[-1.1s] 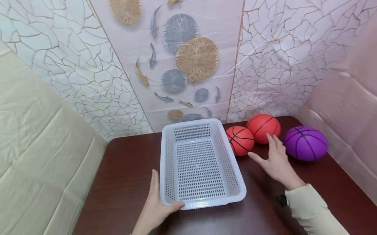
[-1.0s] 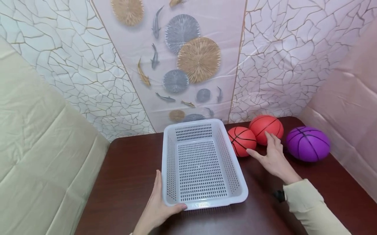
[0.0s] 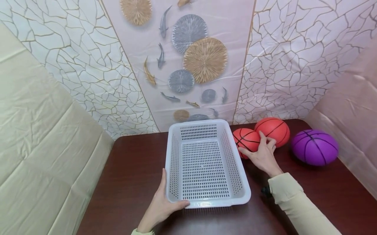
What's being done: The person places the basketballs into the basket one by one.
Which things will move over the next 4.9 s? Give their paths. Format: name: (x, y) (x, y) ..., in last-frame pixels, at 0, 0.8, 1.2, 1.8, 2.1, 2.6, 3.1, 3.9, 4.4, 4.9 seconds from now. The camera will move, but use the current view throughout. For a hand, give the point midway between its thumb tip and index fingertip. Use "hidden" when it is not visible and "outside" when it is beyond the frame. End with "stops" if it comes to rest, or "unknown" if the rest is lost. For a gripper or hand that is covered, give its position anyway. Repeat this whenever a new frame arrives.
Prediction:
small red basketball: (247, 142) (248, 140) (254, 133) (231, 126) (219, 130) (211, 141) stops
right hand: (253, 138) (253, 137) (261, 130) (237, 125) (224, 130) (212, 141) (218, 141) (220, 143) stops

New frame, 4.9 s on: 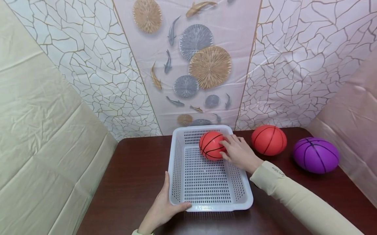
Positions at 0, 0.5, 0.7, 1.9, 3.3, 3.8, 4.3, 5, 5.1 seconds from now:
larger red basketball: (269, 140) (269, 140) (269, 140) (253, 134) (214, 172) stops
right hand: (223, 147) (252, 125) (266, 125) (257, 129) (214, 172) (212, 170) stops

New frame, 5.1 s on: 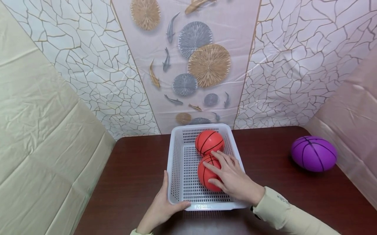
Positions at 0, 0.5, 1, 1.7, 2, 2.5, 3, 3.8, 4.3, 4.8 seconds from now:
purple basketball: (314, 153) (314, 153) (314, 153) (311, 154) (311, 154) (294, 143) (229, 122) (183, 150) (186, 153) (185, 154)
right hand: (209, 171) (247, 136) (312, 133) (309, 143) (308, 142) (296, 130) (233, 115) (182, 148) (183, 151) (183, 157)

